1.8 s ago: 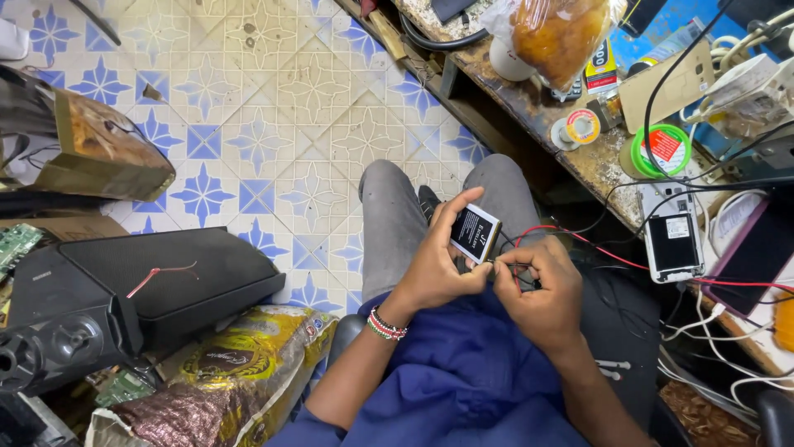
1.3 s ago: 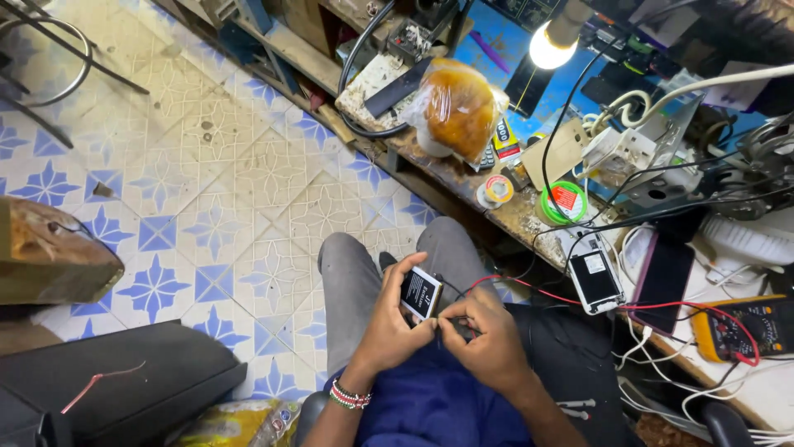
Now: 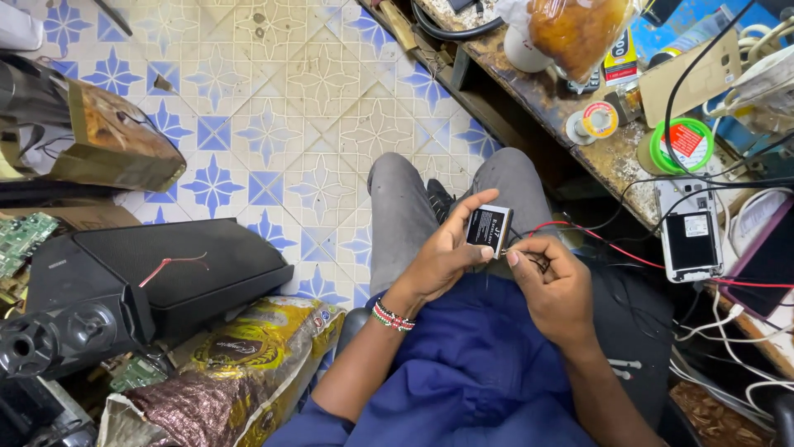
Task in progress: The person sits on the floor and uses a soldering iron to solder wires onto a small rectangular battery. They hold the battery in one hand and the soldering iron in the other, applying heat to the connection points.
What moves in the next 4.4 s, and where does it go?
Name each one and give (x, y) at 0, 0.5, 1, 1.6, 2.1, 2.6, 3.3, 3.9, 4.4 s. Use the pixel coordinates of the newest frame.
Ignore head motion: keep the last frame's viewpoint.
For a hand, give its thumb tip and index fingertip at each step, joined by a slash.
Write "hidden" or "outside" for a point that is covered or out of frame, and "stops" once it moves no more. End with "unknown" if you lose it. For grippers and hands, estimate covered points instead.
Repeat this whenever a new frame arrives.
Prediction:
red and black wire leads: (533, 231) (533, 230) (532, 230) (531, 229) (534, 229) (540, 228) (557, 229) (546, 227) (537, 227)
right hand: (512, 253)/(511, 248) (512, 250)/(513, 247) (513, 252)/(514, 249) (511, 254)/(514, 248) (502, 257)/(501, 250) (504, 259)/(503, 257) (503, 265)/(502, 264) (505, 258)/(507, 250) (507, 257)/(509, 248)

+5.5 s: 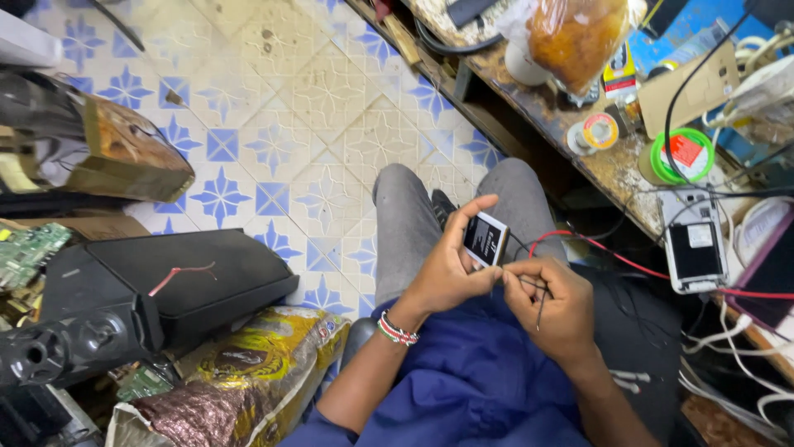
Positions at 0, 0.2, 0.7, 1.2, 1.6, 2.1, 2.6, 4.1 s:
red and black wire leads: (536, 241) (536, 245) (538, 254) (553, 242) (539, 242) stops
right hand: (506, 271)/(506, 267) (507, 274)/(503, 276) (539, 272)/(542, 242) (526, 263)/(520, 247) (518, 265)/(515, 262) (510, 261)/(508, 262) stops

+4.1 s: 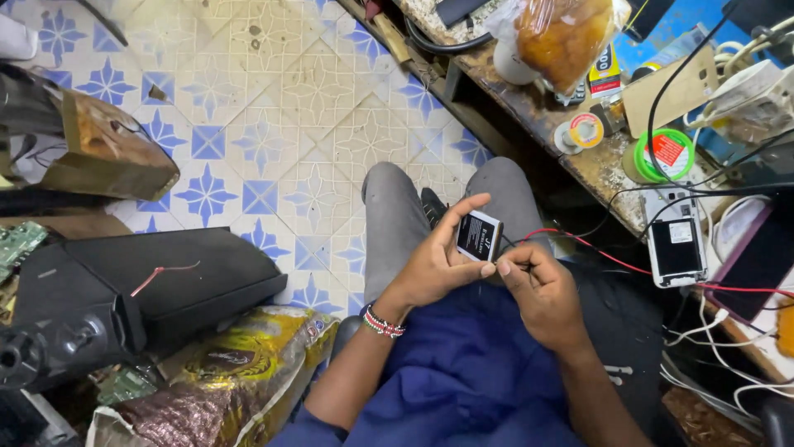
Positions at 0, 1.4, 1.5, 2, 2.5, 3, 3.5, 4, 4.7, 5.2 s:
red and black wire leads: (526, 236) (541, 233) stops
left hand: (489, 272)/(480, 196) (496, 256)/(479, 190) stops

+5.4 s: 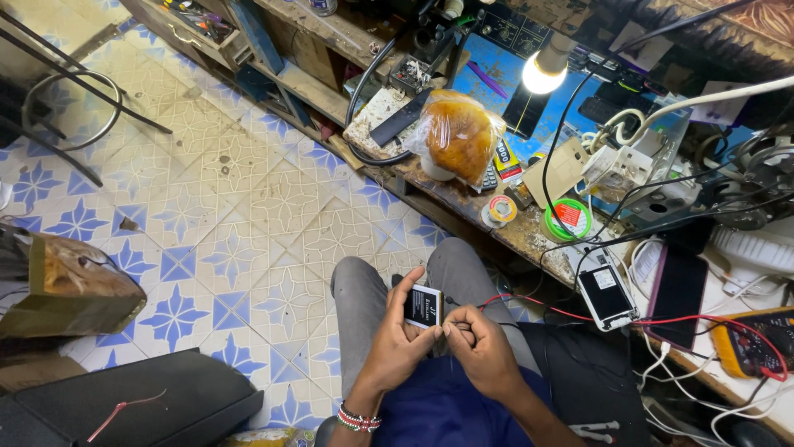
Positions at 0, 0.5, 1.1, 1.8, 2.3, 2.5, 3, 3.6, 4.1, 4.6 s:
black and silver phone battery: (424, 307) (424, 306) (423, 306) (420, 312) (419, 309) (422, 307) (422, 308) (421, 307) (423, 307) (398, 296)
left hand: (446, 325)/(421, 269) (446, 324)/(421, 269) (445, 324)/(421, 270) (432, 338)/(418, 273) (435, 330)/(417, 271) (438, 328)/(418, 271) (444, 324)/(419, 270) (443, 325)/(419, 270) (444, 325)/(420, 269) (408, 300)/(403, 277)
right hand: (444, 326)/(446, 335) (445, 326)/(446, 335) (444, 327)/(447, 335) (453, 323)/(452, 328) (449, 325)/(450, 328) (446, 327)/(447, 333) (442, 325)/(444, 335) (441, 325)/(443, 334) (441, 325)/(443, 335) (474, 297)/(470, 288)

